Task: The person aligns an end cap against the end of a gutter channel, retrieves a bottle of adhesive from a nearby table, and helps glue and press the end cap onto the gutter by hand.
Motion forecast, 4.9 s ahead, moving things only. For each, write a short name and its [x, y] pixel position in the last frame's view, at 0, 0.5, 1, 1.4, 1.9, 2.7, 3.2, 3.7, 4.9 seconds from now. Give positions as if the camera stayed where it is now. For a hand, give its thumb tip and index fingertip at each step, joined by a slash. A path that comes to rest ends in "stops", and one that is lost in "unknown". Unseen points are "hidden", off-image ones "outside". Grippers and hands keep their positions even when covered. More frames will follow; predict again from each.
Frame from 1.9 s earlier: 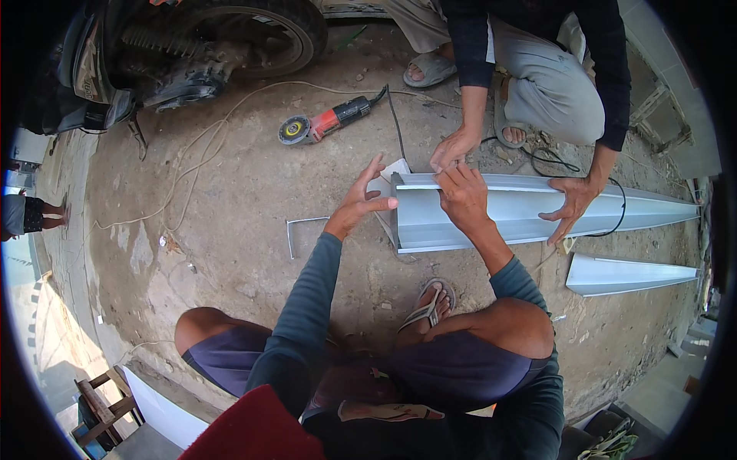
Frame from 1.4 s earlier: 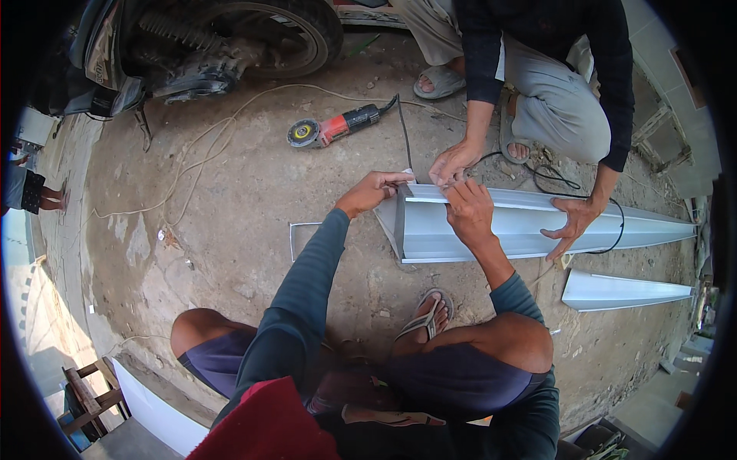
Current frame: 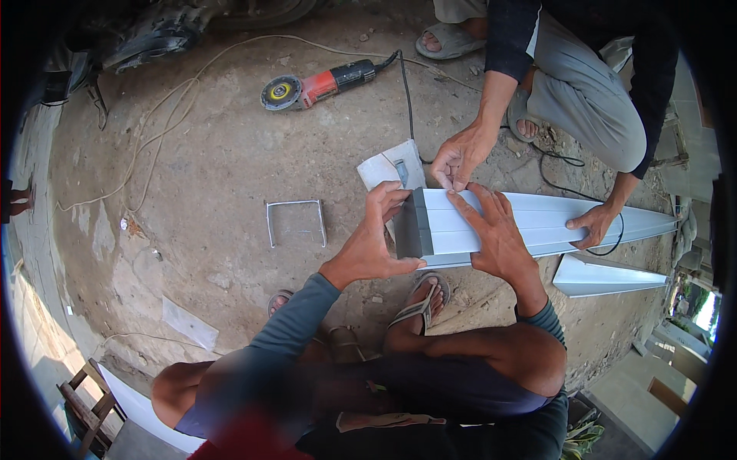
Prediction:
long white gutter channel: [539, 224] [538, 223] [540, 222] [534, 225] [538, 229] [543, 226] [538, 221] [541, 219] [525, 202]
dark gray gutter end cap: [412, 224] [413, 225] [412, 220] [410, 215] [411, 219] [409, 211] [405, 205] [399, 206] [440, 240]
left hand: [422, 267]/[394, 180] [417, 266]/[398, 184] [412, 267]/[398, 187] [421, 251]/[410, 171] [421, 261]/[412, 176] [414, 252]/[416, 173] [405, 254]/[395, 158] [409, 264]/[401, 174] [427, 290]/[416, 213]
right hand: [471, 246]/[453, 192] [476, 245]/[454, 192] [476, 240]/[452, 191] [473, 235]/[447, 185] [470, 237]/[446, 188] [470, 233]/[445, 184] [471, 221]/[448, 177] [476, 216]/[444, 176] [511, 253]/[474, 193]

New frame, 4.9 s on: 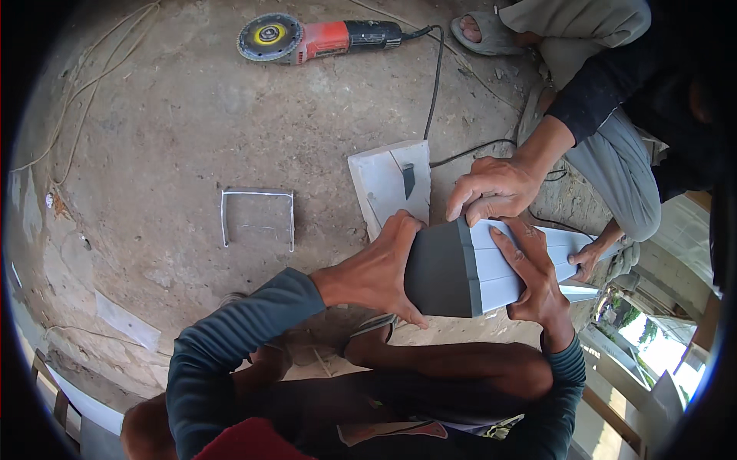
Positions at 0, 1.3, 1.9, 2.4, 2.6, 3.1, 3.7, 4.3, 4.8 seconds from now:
long white gutter channel: [541, 255] [542, 265] [517, 250] [509, 246] [508, 243] [505, 239] [508, 233] stops
dark gray gutter end cap: [442, 270] [420, 234] [396, 214] [385, 217] [387, 218] [380, 211] [382, 200] [393, 191] [379, 212]
left hand: [421, 322]/[419, 233] [424, 293]/[414, 199] [420, 273]/[382, 190] [400, 276]/[369, 191] [386, 202]/[384, 202] [377, 190]/[395, 189] [371, 182]/[383, 184] [403, 213]/[386, 202] [386, 221]/[367, 207]
right hand: [507, 292]/[493, 231] [493, 254]/[475, 204] [438, 267]/[444, 266] [435, 275]/[442, 273] [439, 273]/[446, 272] [449, 276]/[457, 276] [445, 265]/[453, 265] [437, 254]/[450, 250] [424, 253]/[436, 252]

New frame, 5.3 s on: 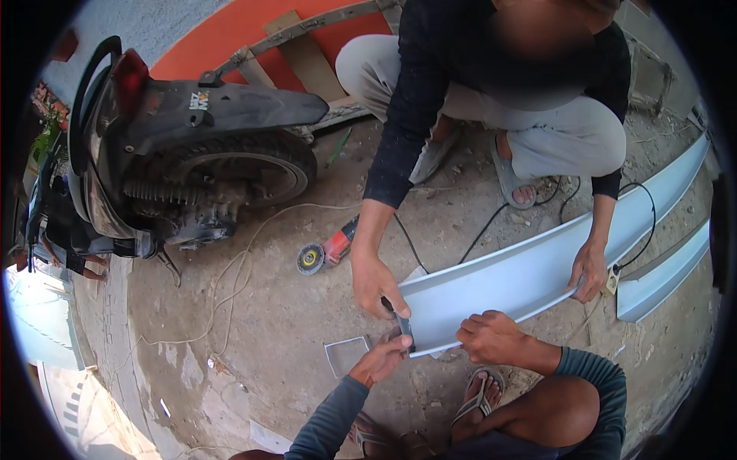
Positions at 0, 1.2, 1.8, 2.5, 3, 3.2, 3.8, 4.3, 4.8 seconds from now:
long white gutter channel: [536, 274] [502, 292] [501, 288] [505, 283] [485, 287] [489, 283] [489, 283] [466, 283] [466, 292]
dark gray gutter end cap: [404, 325] [409, 325] [391, 313] [395, 313] [404, 319] [412, 318] [413, 322] [396, 313] [393, 316]
left hand: [407, 338]/[416, 326] [416, 350]/[405, 313] [379, 299]/[375, 286] [385, 295]/[377, 278] [387, 297]/[386, 279] [391, 292]/[397, 276] [398, 288]/[404, 285] [391, 299]/[390, 292] [385, 304]/[389, 285]
right hand: [466, 346]/[470, 340] [482, 288]/[456, 261] [451, 265]/[452, 262] [454, 268]/[458, 266] [468, 268]/[464, 265] [477, 265]/[470, 262] [480, 271]/[467, 265] [478, 281]/[458, 268] [465, 281]/[461, 274]

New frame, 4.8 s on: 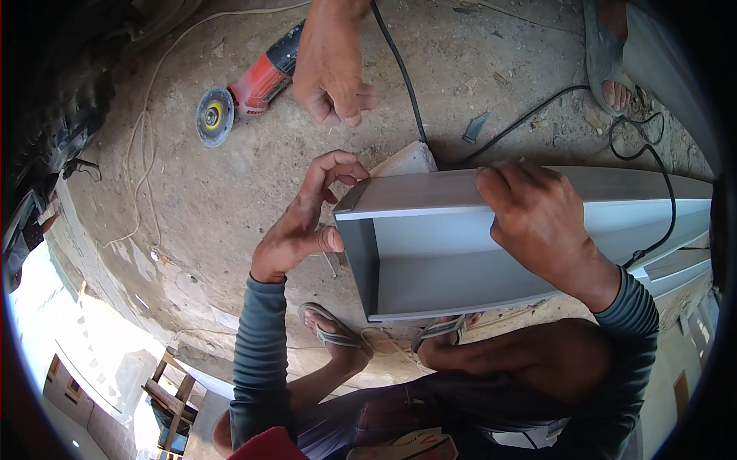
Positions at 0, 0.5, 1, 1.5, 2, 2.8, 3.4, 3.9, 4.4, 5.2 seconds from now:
long white gutter channel: [501, 242] [533, 224] [563, 280] [545, 319] [491, 298] [483, 315] [548, 325] [556, 248] [522, 195] [532, 198]
dark gray gutter end cap: [358, 253] [353, 227] [366, 279] [385, 310] [392, 319] [410, 318] [389, 293] [366, 241] [345, 218] [350, 217]
left hand: [343, 251]/[353, 161] [334, 192]/[336, 125] [351, 291]/[329, 174] [386, 354]/[349, 293] [382, 337]/[346, 285] [393, 316]/[373, 270] [373, 289]/[349, 219] [372, 292]/[303, 163] [331, 202]/[301, 134] [331, 193]/[310, 151]
right hand: [499, 201]/[497, 186] [493, 161]/[490, 160] [510, 228]/[500, 208] [513, 309]/[499, 258] [508, 334]/[511, 297] [519, 318]/[514, 286] [527, 296]/[497, 248] [533, 217]/[473, 164] [503, 166]/[487, 142] [499, 174]/[478, 142]

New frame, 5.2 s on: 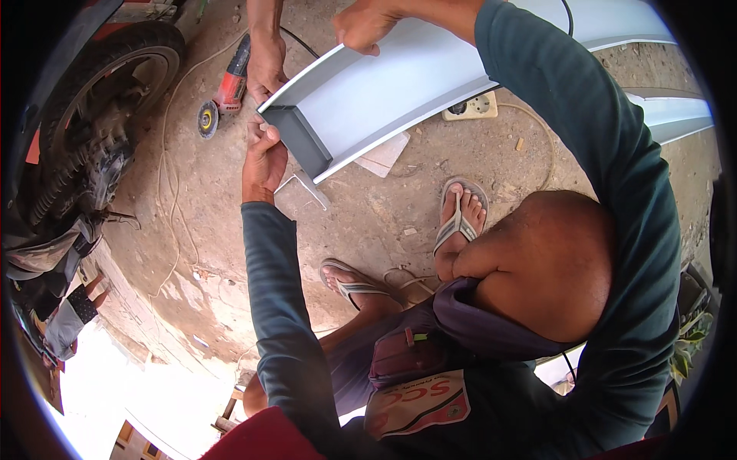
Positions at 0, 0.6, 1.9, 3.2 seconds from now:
long white gutter channel: [432, 63] [441, 67] [373, 110] [383, 116]
dark gray gutter end cap: [297, 138] [319, 138] [373, 183] [360, 196]
left hand: [276, 124]/[265, 114] [299, 124]/[277, 112] [308, 188]/[299, 132] [317, 169]/[298, 150]
right hand: [374, 54]/[364, 52] [396, 52]/[372, 55] [477, 136]/[422, 81] [479, 162]/[423, 111]

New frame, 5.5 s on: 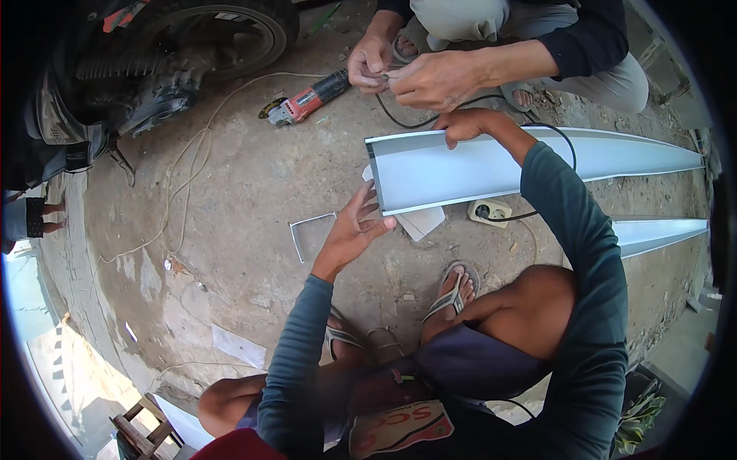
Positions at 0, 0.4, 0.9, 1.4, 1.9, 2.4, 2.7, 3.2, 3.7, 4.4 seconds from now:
long white gutter channel: [507, 164] [489, 167] [487, 171] [498, 169] [514, 166] [492, 171] [477, 178] [469, 196] [462, 191] [469, 187]
dark gray gutter end cap: [374, 178] [364, 176] [366, 179] [377, 176] [389, 195] [395, 206] [402, 212] stops
left hand: [389, 216]/[367, 183] [366, 172]/[354, 163] [367, 167]/[352, 142] [340, 175]/[341, 170] [374, 173]/[371, 156] [395, 200]/[371, 170] [400, 207]/[376, 175] [389, 197]/[369, 170] [374, 180]/[361, 162] [374, 180]/[364, 168]
right hand: [449, 150]/[433, 143] [424, 144]/[418, 134] [433, 137]/[423, 131] [462, 137]/[448, 116] [464, 209]/[450, 161] [492, 220]/[464, 180] [487, 223]/[470, 184] [503, 232]/[484, 194] [490, 226]/[472, 188] [488, 223]/[469, 187]

